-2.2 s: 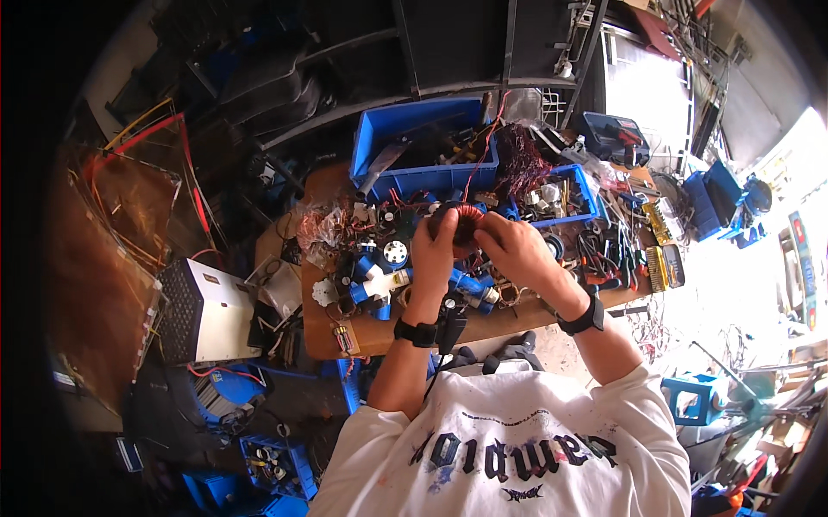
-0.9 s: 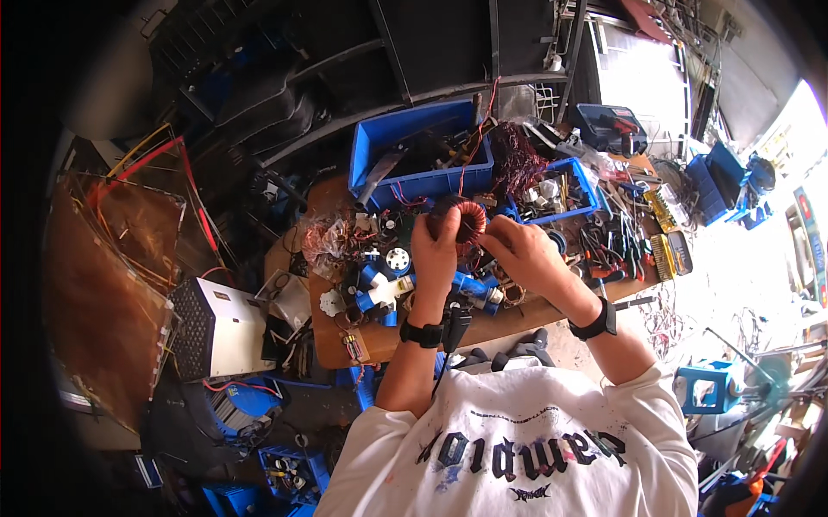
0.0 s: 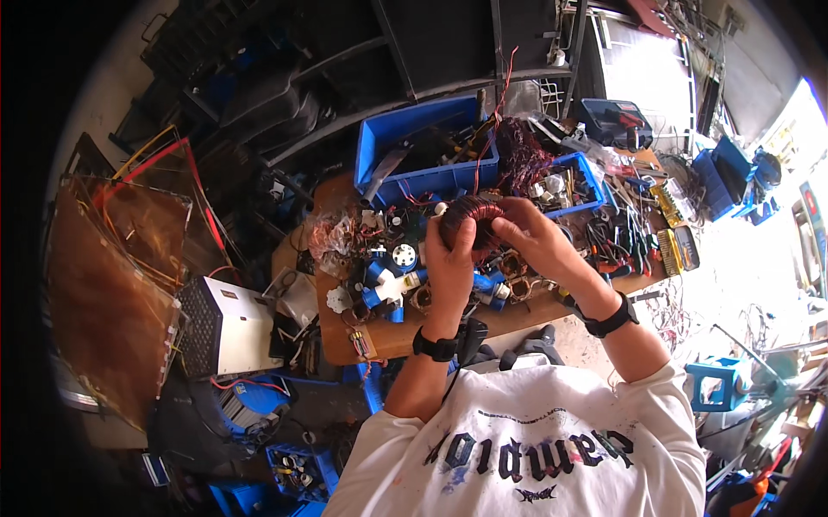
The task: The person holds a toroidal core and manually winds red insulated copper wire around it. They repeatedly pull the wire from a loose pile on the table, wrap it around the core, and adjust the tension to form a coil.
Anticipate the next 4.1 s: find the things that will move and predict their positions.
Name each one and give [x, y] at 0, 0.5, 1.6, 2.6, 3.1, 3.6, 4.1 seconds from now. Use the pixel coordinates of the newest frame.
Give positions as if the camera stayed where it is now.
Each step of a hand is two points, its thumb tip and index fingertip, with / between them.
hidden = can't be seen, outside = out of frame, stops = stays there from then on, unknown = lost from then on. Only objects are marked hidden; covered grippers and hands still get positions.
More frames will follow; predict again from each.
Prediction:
toroidal core with copper windings: [471, 224] [482, 224] [505, 250] [524, 255] [529, 256] [508, 257] [495, 246]
left hand: [469, 219]/[464, 214] [484, 224]/[474, 215] [424, 178]/[452, 186] [439, 156]/[441, 187] [441, 172]/[425, 202] [428, 173]/[423, 199] [503, 245]/[497, 240]
right hand: [496, 224]/[506, 201] [490, 240]/[495, 201] [517, 245]/[507, 216] [523, 246]/[516, 229] [513, 247]/[515, 232] [509, 252]/[504, 232] [505, 247]/[503, 229]

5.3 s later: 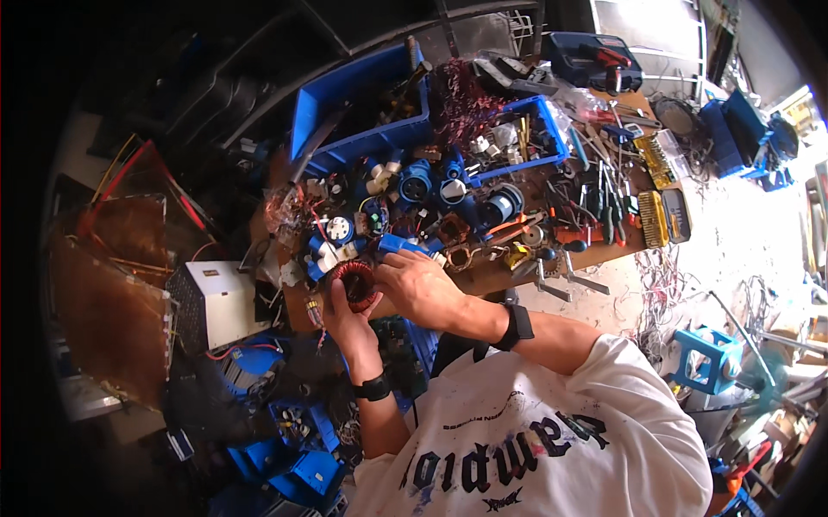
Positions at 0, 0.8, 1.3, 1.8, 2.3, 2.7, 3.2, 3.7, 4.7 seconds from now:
toroidal core with copper windings: [353, 286] [369, 242] [341, 227] [301, 216] [295, 212] [297, 207] [304, 211] [301, 216] [293, 221]
loose red copper wire strand: hidden [412, 240] [395, 227] [325, 223] [328, 227] [311, 214] [318, 223] [322, 237] [265, 217]
left hand: [337, 279]/[343, 269] [352, 239]/[337, 233] [341, 222]/[321, 205] [303, 217]/[288, 199] [290, 206]/[278, 192] [301, 204]/[285, 184] [299, 208]/[266, 190] [284, 210]/[280, 193] [294, 215]/[277, 199]
right hand: [380, 290]/[378, 279] [428, 245]/[431, 241] [406, 267]/[412, 257] [327, 234]/[335, 227] [335, 243]/[340, 238] [313, 219]/[320, 213] [320, 227]/[327, 223] [335, 236]/[342, 231] [263, 227]/[286, 209]

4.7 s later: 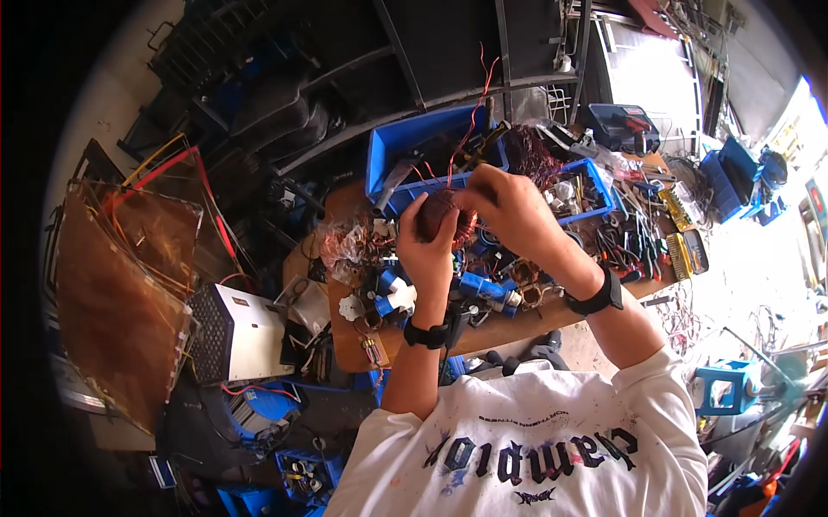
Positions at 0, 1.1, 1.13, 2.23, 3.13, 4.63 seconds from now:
toroidal core with copper windings: [446, 218] [410, 229] [408, 229] [390, 230] [379, 230] [381, 237]
loose red copper wire strand: [455, 194] [493, 207] [492, 208] [493, 201] [462, 221] [500, 229]
left hand: [453, 211]/[428, 196] [391, 218]/[395, 212] [388, 219]/[394, 213] [365, 225]/[368, 217] [366, 230]/[349, 221] [346, 244]/[361, 222]
right hand: [458, 200]/[475, 193] [586, 130]/[566, 146] [594, 130]/[575, 148] [642, 139]/[616, 143] [518, 231]/[532, 230] [577, 212]/[587, 202]

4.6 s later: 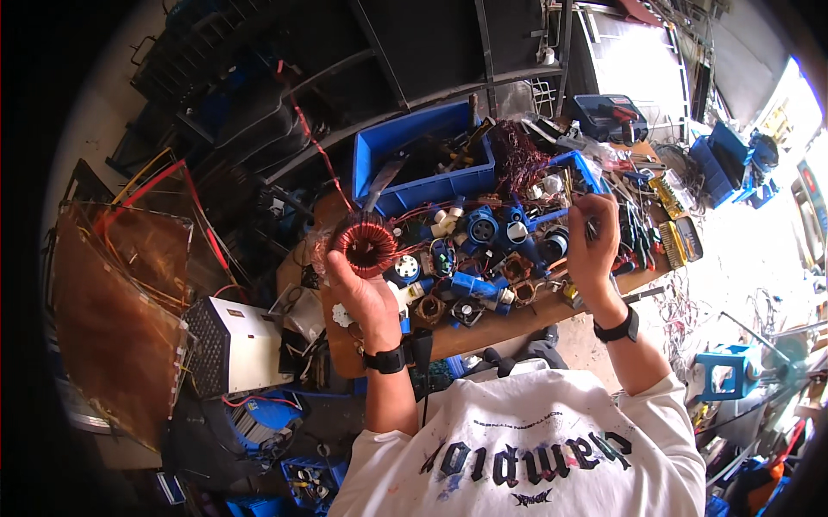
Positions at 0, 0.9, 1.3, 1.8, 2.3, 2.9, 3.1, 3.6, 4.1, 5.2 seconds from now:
toroidal core with copper windings: [365, 246] [380, 253] [389, 254] [392, 264] [412, 276] [412, 324] [395, 338] [422, 322] [451, 317] [480, 311]
loose red copper wire strand: [485, 230] [492, 248] [490, 253] [495, 250] [504, 244] [486, 259] [476, 269] [487, 254] [498, 251] [510, 207]
left hand: [329, 255]/[344, 232] [336, 261]/[358, 235] [347, 263]/[362, 232] [354, 270]/[371, 243] [372, 280]/[388, 256] [373, 338]/[381, 310] [365, 358]/[371, 329] [389, 348]/[394, 315] [420, 341]/[419, 310] [447, 328]/[439, 293]
right hand: [563, 209]/[573, 198] [569, 176]/[554, 193] [565, 180]/[552, 197] [562, 210]/[558, 213] [554, 194]/[558, 210] [520, 175]/[534, 189] [519, 169]/[511, 188] [496, 231]/[480, 243] [503, 227]/[483, 242] [506, 206]/[512, 221]

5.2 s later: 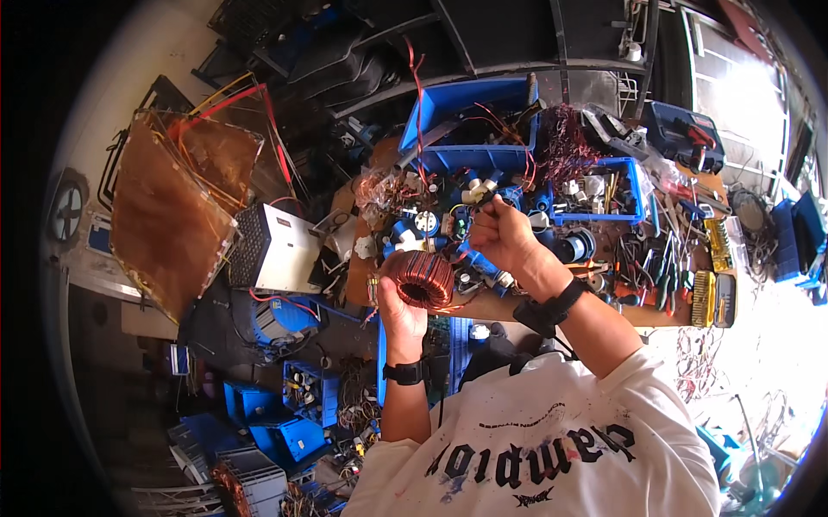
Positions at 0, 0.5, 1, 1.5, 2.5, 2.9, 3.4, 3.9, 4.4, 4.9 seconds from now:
toroidal core with copper windings: [422, 279] [404, 274] [374, 297] [364, 279] [395, 261] [388, 277] [391, 277] [384, 274] [379, 279] [382, 265]
loose red copper wire strand: [498, 194] [487, 230] [460, 246] [444, 229] [461, 225] [451, 233] [460, 235] [479, 244] [481, 239] [483, 229]
left hand: [378, 282]/[397, 252] [363, 278]/[384, 258] [339, 303]/[357, 281] [331, 280]/[353, 264] [365, 250]/[396, 244] [358, 264]/[388, 257] [360, 264]/[389, 257] [356, 265]/[381, 256] [348, 268]/[382, 261] [352, 254]/[380, 247]
right hand: [496, 192]/[492, 208] [535, 190]/[516, 198] [508, 181]/[495, 188] [477, 173]/[471, 186] [518, 158]/[514, 182] [514, 161]/[508, 194] [522, 169]/[516, 197] [542, 178]/[535, 192] [561, 171]/[548, 196] [545, 178]/[534, 182]

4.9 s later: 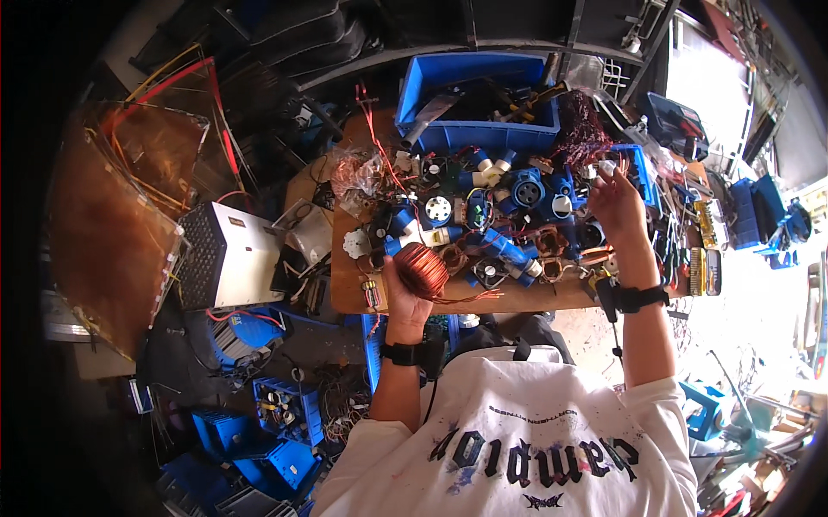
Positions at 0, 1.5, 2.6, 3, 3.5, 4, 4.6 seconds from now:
toroidal core with copper windings: [420, 270] [480, 264] [496, 251] [510, 252] [524, 253] [507, 243] [523, 258]
loose red copper wire strand: [543, 220] [520, 240] [541, 228] [539, 229] [550, 227] [547, 231] [543, 286]
left hand: [377, 259]/[414, 246] [432, 234]/[482, 234] [444, 212]/[500, 218] [463, 214]/[522, 231] [475, 211]/[531, 225] [461, 208]/[512, 214] [477, 222]/[524, 224]
right hand: [616, 169]/[602, 172] [530, 237]/[528, 235] [558, 220]/[552, 215] [541, 222]/[535, 217] [542, 230]/[537, 223] [556, 228]/[550, 220] [544, 237]/[539, 232]

